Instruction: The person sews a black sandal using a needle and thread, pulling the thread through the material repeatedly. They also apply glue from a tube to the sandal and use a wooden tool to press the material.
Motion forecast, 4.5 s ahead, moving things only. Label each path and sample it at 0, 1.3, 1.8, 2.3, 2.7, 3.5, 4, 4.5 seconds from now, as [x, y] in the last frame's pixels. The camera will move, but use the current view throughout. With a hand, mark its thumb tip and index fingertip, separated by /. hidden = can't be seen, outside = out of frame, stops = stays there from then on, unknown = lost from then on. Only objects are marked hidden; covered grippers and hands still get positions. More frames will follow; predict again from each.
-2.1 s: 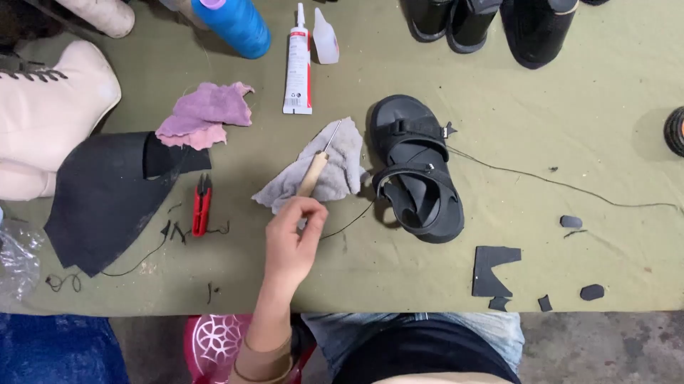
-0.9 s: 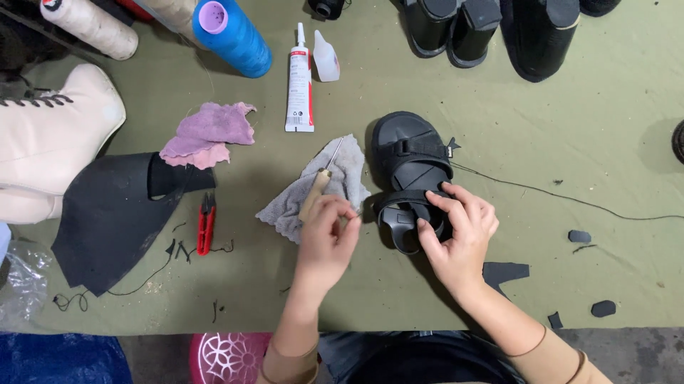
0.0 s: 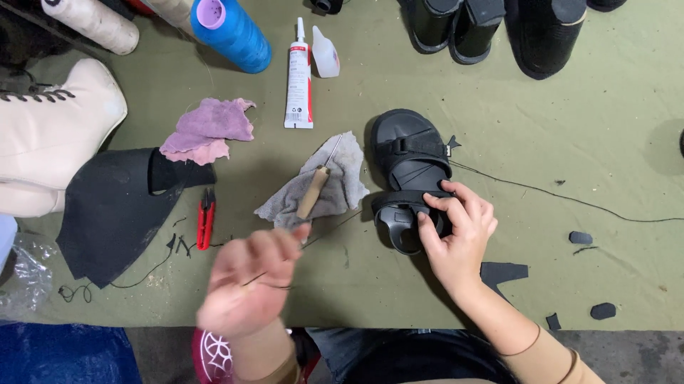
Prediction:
wooden-handled awl: [315, 187] [315, 187] [315, 187] [315, 180] [287, 171] [396, 196] [390, 193] [381, 192]
long black thread: [534, 188] [550, 196] [534, 191] stops
left hand: [234, 284]/[252, 286] [183, 312]/[189, 321] [283, 216]/[274, 200] [317, 188]/[307, 172] [292, 179]/[282, 169] [396, 207]/[390, 195] [391, 210]/[384, 195] [375, 208]/[376, 190]

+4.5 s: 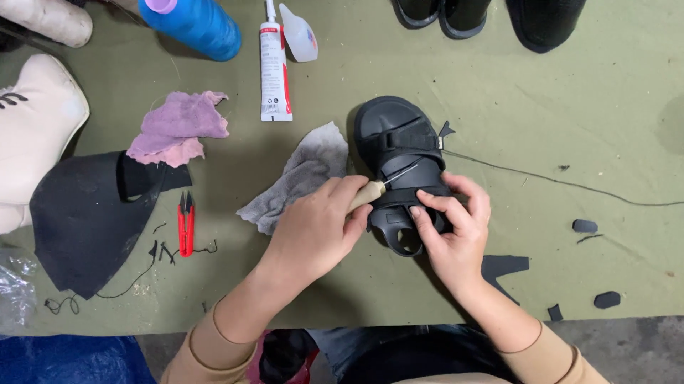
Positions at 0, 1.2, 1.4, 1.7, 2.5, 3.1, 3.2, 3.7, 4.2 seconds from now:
wooden-handled awl: [369, 193] [382, 184] [387, 183] [397, 179] [392, 179] stops
left hand: [364, 210]/[364, 188] [370, 192]/[371, 188] [374, 193]/[370, 193] [393, 190]/[376, 187] [383, 189]/[376, 180] [376, 184]/[372, 177] [377, 185]/[372, 176] [380, 184]/[370, 186] [378, 186]/[368, 186]

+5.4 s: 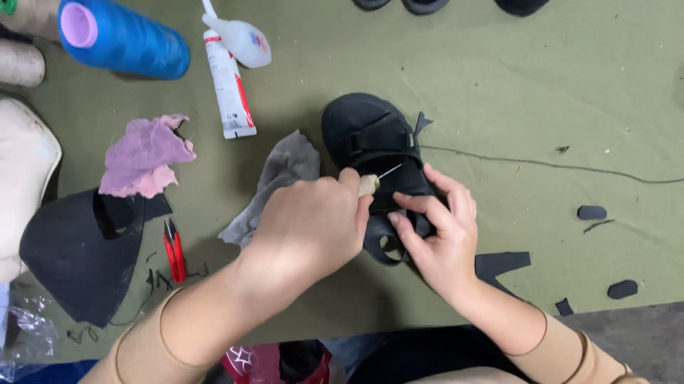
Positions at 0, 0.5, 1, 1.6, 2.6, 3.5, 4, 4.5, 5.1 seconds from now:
black sandal: [376, 169] [378, 166] [374, 169] [382, 168] [383, 160] stops
wooden-handled awl: [367, 186] [367, 181] [367, 185] [372, 185] [384, 184] [388, 175] [392, 170] [388, 172] [385, 171]
left hand: [362, 198]/[342, 204] [363, 187]/[341, 206] [361, 206]/[341, 201] [364, 196]/[341, 198] [386, 199]/[359, 205] [391, 190]/[364, 197] [395, 173]/[363, 200] [392, 176]/[361, 200] [387, 177]/[358, 197]

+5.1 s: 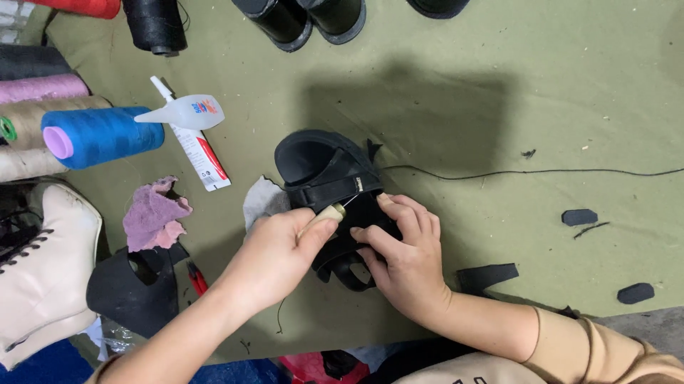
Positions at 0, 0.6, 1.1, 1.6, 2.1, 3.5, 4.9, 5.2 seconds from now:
black sandal: [337, 198] [336, 207] [298, 226] [315, 241] [317, 230] [315, 225] [315, 228] [325, 242]
wooden-handled awl: [328, 217] [322, 230] [288, 239] [299, 251] [307, 240] [316, 231] [314, 231] [295, 256]
left hand: [331, 222]/[305, 248] [327, 243]/[303, 239] [298, 247]/[282, 240] [304, 272]/[283, 272] [307, 249]/[289, 266] [318, 243]/[297, 252] [315, 241]/[294, 254] [299, 272]/[285, 264]
right hand: [365, 243]/[357, 236] [359, 253]/[354, 243] [321, 303]/[303, 303] [381, 263]/[344, 235] [343, 260]/[342, 243] [343, 253]/[342, 240] [349, 255]/[342, 247] [368, 258]/[373, 189]

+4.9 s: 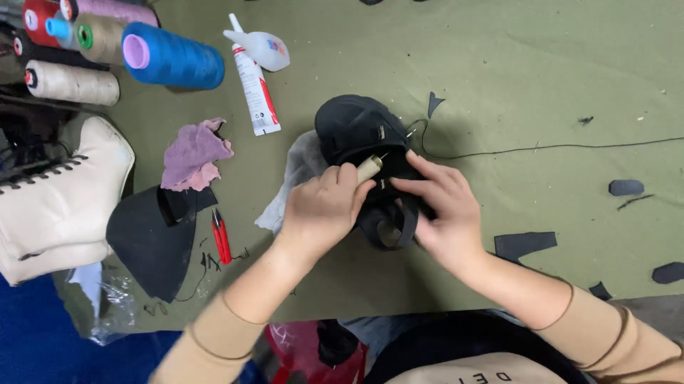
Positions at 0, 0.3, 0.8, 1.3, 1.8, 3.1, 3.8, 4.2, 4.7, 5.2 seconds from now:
black sandal: [372, 163] [376, 182] [361, 200] [359, 199] [360, 196] [360, 194] [372, 188] [369, 177] [371, 143] [363, 144]
wooden-handled awl: [368, 169] [343, 193] [331, 206] [329, 204] [330, 202] [329, 201] [342, 196] [360, 188] [373, 167] [369, 172]
long black thread: [518, 149] [518, 149] [478, 120] [472, 53] [417, 151] [400, 166] [427, 124] [493, 140] [506, 132] [509, 131]
left hand: [368, 178]/[343, 190] [346, 207]/[329, 203] [334, 212]/[319, 213] [331, 212]/[319, 208] [329, 211]/[322, 206] [328, 211]/[321, 206] [339, 208]/[335, 201] [363, 202]/[358, 190] [380, 186]/[370, 176] [360, 183]/[379, 195]
right hand: [400, 195]/[397, 183] [432, 183]/[460, 101] [572, 98]/[558, 115] outside [400, 119]/[386, 108] [397, 185]/[400, 163] [411, 174]/[402, 159] [405, 179]/[398, 143] [393, 125]/[397, 110] [393, 122]/[395, 112]

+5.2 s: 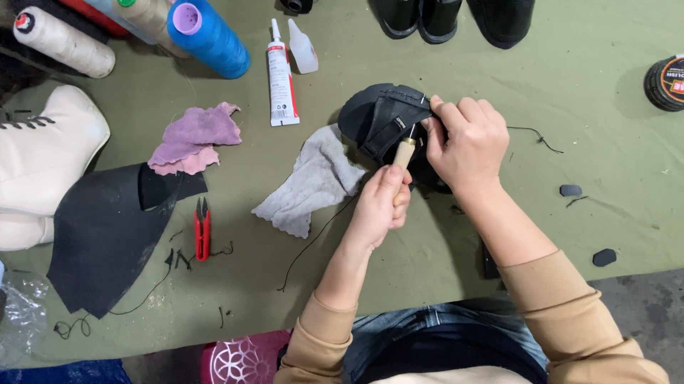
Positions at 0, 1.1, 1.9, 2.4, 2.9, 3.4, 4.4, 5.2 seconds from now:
wooden-handled awl: [403, 156] [403, 159] [403, 160] [401, 165] [401, 175] [404, 170] [405, 178] [407, 193]
long black thread: [519, 128] [534, 126] [532, 127] stops
left hand: [396, 164]/[407, 179] [397, 154]/[413, 172] [407, 170]/[404, 187] [409, 174]/[399, 182] [396, 174]/[409, 190] [404, 178]/[410, 193] [407, 186]/[410, 199] [397, 200]/[414, 214]
right hand: [431, 114]/[436, 105] [437, 114]/[442, 110] [433, 116]/[438, 103] [432, 119]/[436, 103] [430, 118]/[433, 107] [428, 117]/[432, 106] [426, 121]/[423, 100] [438, 117]/[421, 94]

